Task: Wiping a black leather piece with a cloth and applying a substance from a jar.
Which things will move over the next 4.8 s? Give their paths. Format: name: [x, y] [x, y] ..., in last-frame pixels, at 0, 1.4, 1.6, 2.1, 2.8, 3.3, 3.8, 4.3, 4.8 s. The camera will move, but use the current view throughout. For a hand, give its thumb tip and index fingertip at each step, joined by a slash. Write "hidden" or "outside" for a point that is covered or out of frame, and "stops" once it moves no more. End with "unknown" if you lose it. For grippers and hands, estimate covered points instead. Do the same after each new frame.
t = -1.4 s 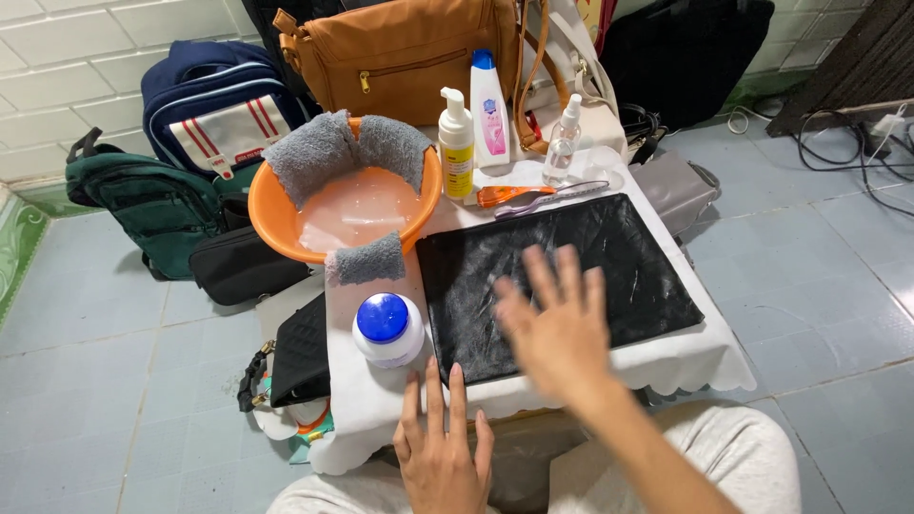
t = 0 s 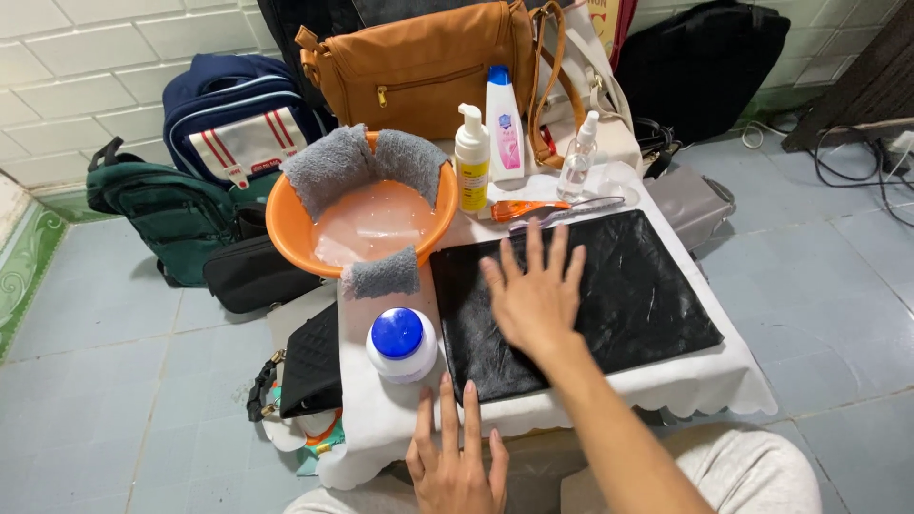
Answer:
right hand: [488, 263]/[508, 241] [528, 288]/[538, 262] [549, 321]/[548, 289] [601, 287]/[602, 256] [586, 243]/[604, 219] [582, 245]/[599, 222] [630, 248]/[641, 225] [638, 247]/[643, 226] [659, 262]/[656, 235]

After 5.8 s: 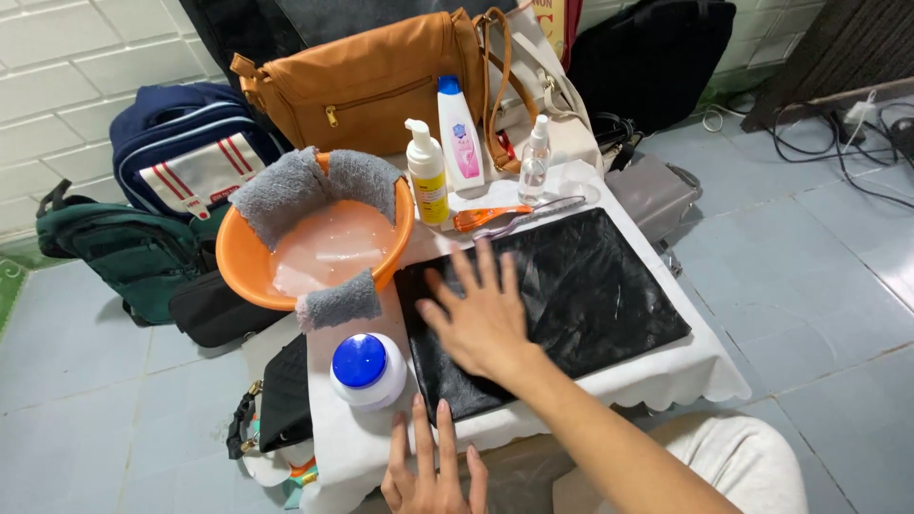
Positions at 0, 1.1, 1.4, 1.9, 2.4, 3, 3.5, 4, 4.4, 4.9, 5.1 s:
right hand: [424, 304]/[434, 276] [656, 292]/[625, 278] [659, 272]/[632, 263] [715, 351]/[670, 342] [713, 339]/[669, 324] [682, 329]/[648, 308] [678, 344]/[657, 310] [636, 370]/[637, 330] [631, 354]/[627, 317] [576, 356]/[568, 320] [598, 323]/[615, 288]

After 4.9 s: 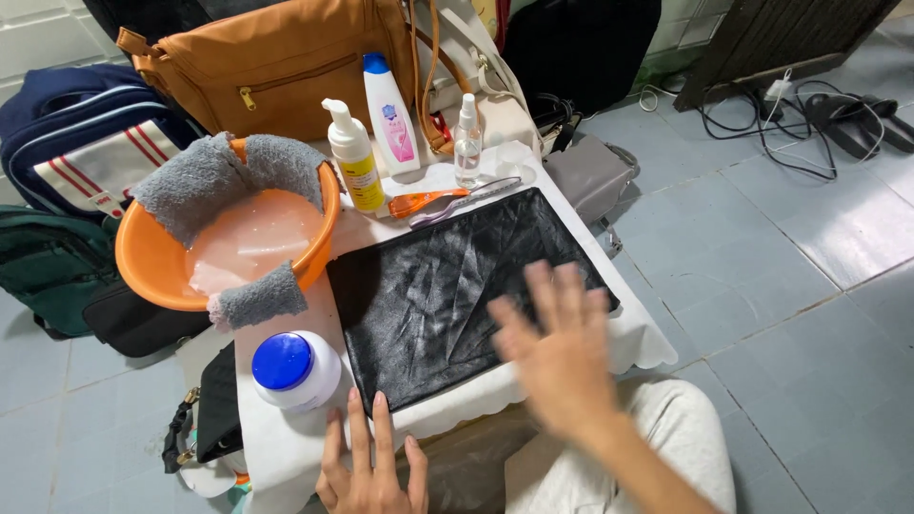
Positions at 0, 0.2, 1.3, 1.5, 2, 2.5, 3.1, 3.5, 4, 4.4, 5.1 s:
left hand: [409, 445]/[380, 400] [410, 446]/[383, 399] [410, 450]/[382, 404] [410, 450]/[381, 405] [411, 450]/[384, 404] [414, 456]/[379, 409] [415, 458]/[363, 412] [413, 452]/[361, 411] [413, 452]/[366, 405] stops
right hand: [500, 336]/[494, 301] [521, 301]/[540, 266] [499, 249]/[515, 221] [382, 362]/[379, 321] [418, 277]/[440, 241] [344, 338]/[353, 321] [381, 421]/[359, 384] [414, 367]/[412, 323] [600, 340]/[602, 303] [565, 347]/[551, 313] [531, 216]/[542, 199]

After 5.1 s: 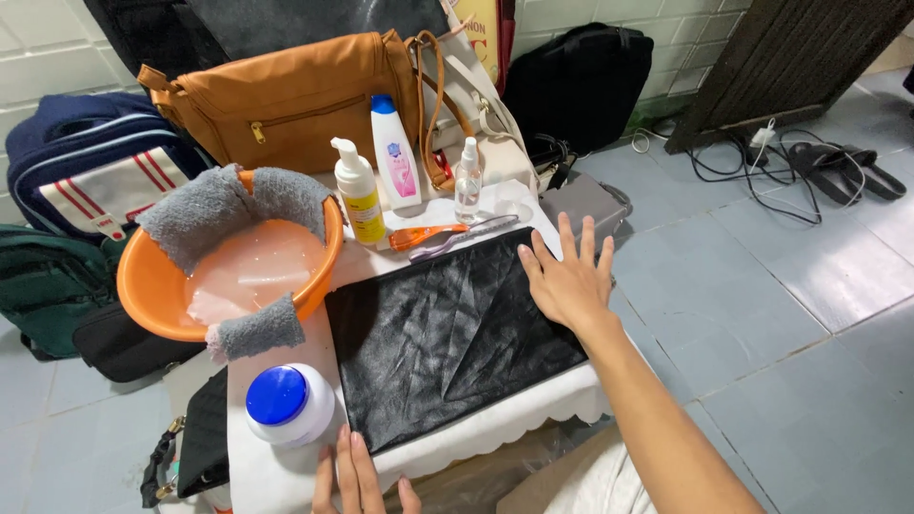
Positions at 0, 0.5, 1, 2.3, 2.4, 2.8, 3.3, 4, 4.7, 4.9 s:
right hand: [525, 252]/[537, 235] [526, 249]/[538, 231] [361, 319]/[367, 290] [344, 365]/[353, 345] [423, 331]/[419, 292] [472, 333]/[493, 297] [560, 311]/[570, 282] [564, 333]/[575, 299] [566, 323]/[570, 295] [440, 401]/[441, 358]

